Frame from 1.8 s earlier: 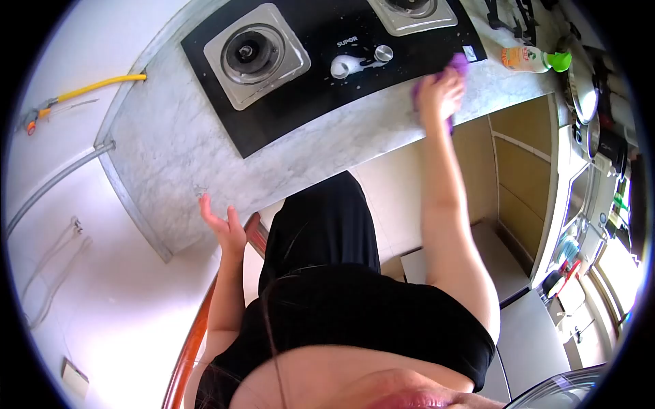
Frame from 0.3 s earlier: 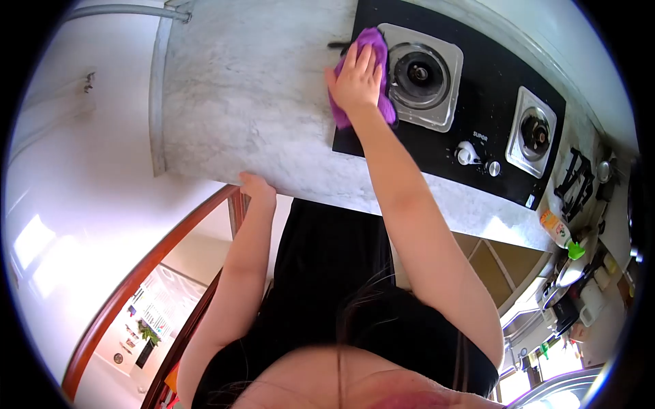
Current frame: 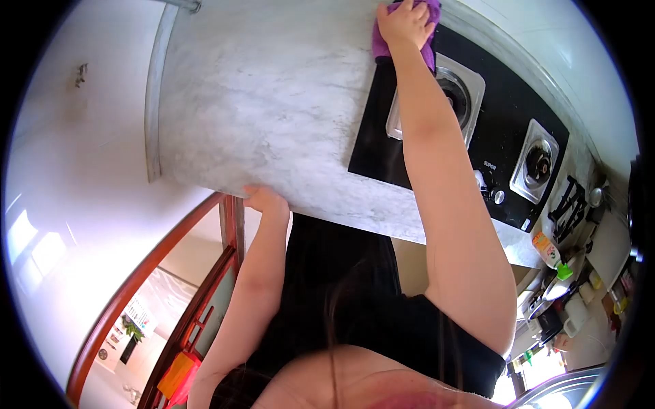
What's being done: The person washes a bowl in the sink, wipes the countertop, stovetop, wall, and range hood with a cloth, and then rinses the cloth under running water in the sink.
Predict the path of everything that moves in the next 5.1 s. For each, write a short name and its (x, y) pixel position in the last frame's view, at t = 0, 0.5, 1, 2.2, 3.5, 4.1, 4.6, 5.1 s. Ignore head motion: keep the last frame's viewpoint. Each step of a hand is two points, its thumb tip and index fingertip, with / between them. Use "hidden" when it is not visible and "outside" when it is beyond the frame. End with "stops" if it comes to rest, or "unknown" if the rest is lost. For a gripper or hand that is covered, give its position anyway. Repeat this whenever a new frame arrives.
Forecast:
purple cleaning cloth: (406, 29) (394, 135) (380, 90) (425, 158) (466, 144) (453, 67) (424, 50) (495, 100)
left hand: (247, 183)/(248, 187) (247, 188)/(250, 196) (244, 185)/(249, 196) (250, 190)/(254, 198) (264, 187)/(251, 187) (246, 183)/(250, 195) stops
right hand: (384, 7)/outside (371, 127)/(408, 106) (378, 66)/(419, 75) (410, 152)/(422, 131) (465, 127)/(469, 114) (439, 66)/(427, 54) (424, 73)/(402, 44) (479, 114)/(490, 95)

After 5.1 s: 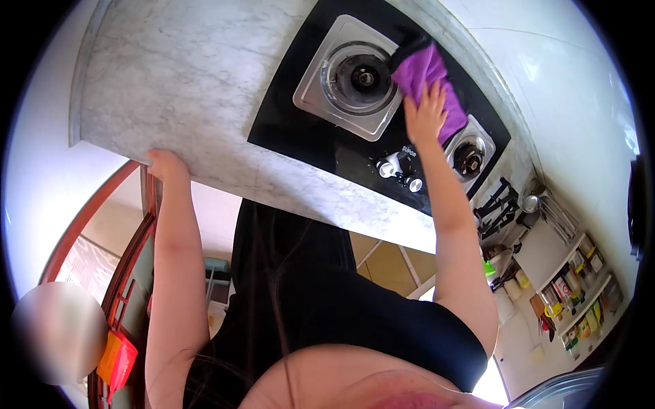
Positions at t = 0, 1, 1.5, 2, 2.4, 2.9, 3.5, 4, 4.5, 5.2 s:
purple cleaning cloth: (428, 87) outside (431, 30) outside (318, 15) (287, 49) (355, 134) (331, 149) (276, 35) (251, 101)
left hand: (152, 150)/(157, 162) (151, 148)/(159, 161) (150, 148)/(157, 157) (148, 151)/(155, 163) (146, 154)/(155, 165) (180, 158)/(166, 149) (173, 168)/(169, 153) (158, 149)/(163, 159) (161, 149)/(159, 156) (173, 171)/(170, 155)
right hand: (406, 98)/(424, 81) outside (431, 26)/(434, 18) outside (280, 13)/outside (277, 71)/(320, 56) (381, 129)/(372, 113) (342, 145)/(339, 133) (268, 22)/outside (240, 118)/(244, 96)

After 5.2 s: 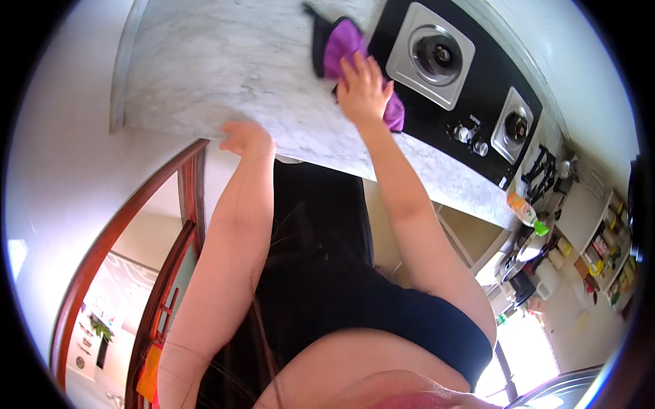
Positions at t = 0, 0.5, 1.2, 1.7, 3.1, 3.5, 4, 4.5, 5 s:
purple cleaning cloth: (353, 66) (446, 148) (418, 152) (439, 170) (530, 109) (499, 66) (558, 123) (590, 95) hidden
left hand: (249, 147)/(243, 132) (247, 156)/(244, 138) (236, 129)/(231, 133) (238, 127)/(237, 134) (310, 141)/(300, 149) (308, 140)/(299, 152) (304, 142)/(291, 154) (306, 144)/(291, 156) (305, 142)/(288, 160)
right hand: (342, 82)/(345, 62) (436, 154)/(448, 145) (405, 162)/(412, 147) (420, 159)/(438, 156) (519, 95)/(522, 82) (490, 72)/(486, 55) (565, 121)/(567, 118) (575, 75)/(582, 75) unknown

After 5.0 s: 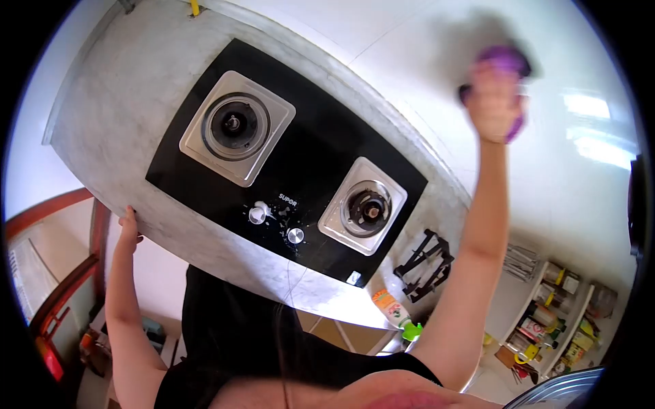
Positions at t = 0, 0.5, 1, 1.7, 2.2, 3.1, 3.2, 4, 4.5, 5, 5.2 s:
purple cleaning cloth: (499, 80) outside hidden hidden (520, 215) outside outside hidden hidden outside outside
left hand: (130, 204)/(127, 217) (141, 207)/(135, 218) (136, 215)/(128, 211) (134, 214)/(123, 208) (38, 214)/(35, 187) unknown
right hand: (474, 84)/(477, 63) (344, 1)/outside unknown

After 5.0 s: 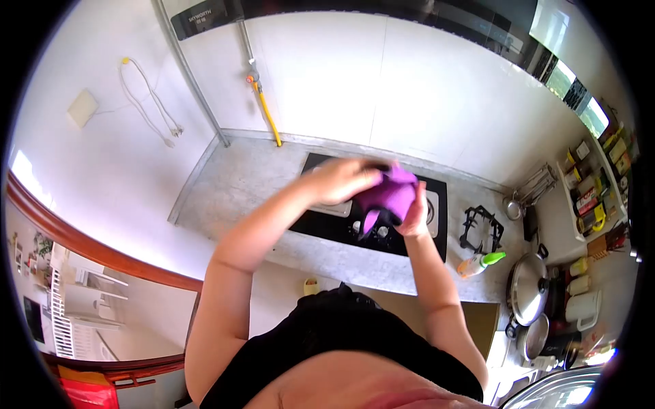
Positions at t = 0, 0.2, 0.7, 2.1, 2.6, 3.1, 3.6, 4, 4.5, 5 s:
purple cleaning cloth: (389, 194) (433, 197) (505, 188) (599, 130) (482, 33) outside (207, 28) (260, 2) (212, 22) (213, 8)
left hand: (378, 180)/(388, 165) (402, 256)/(431, 238) (453, 240)/(478, 209) (402, 178)/(404, 155) (314, 165)/(313, 145) (246, 165)/(243, 150) (215, 184)/(210, 169) (231, 171)/(228, 155) (212, 183)/(209, 168) (233, 171)/(233, 157)
right hand: (426, 180)/(393, 168) (473, 191)/(450, 158) (538, 199)/(534, 164) (592, 106)/(607, 111) (433, 22)/(477, 5) (291, 2)/outside (177, 33)/(167, 20) (243, 7)/outside (187, 30)/(172, 18) (204, 27)/(178, 15)

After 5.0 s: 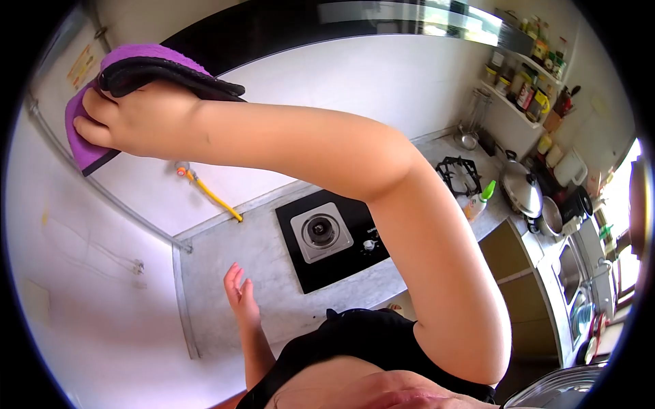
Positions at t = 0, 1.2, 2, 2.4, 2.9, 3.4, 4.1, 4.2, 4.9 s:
purple cleaning cloth: (133, 87) (227, 92) (222, 55) (229, 52) (276, 38) (299, 22) (361, 21) (368, 21) (418, 23)
left hand: (248, 282)/(236, 267) (132, 143)/(120, 80) (116, 134)/(108, 87) (114, 127)/(107, 87) (115, 124)/(108, 85) (110, 127)/(104, 87) (109, 129)/(104, 89) (108, 130)/(103, 89) (108, 128)/(106, 85)
right hand: (130, 125)/(84, 119) (233, 92)/(223, 80) (213, 47)/(186, 28) (248, 27)/(242, 18) outside outside outside outside (422, 14)/outside

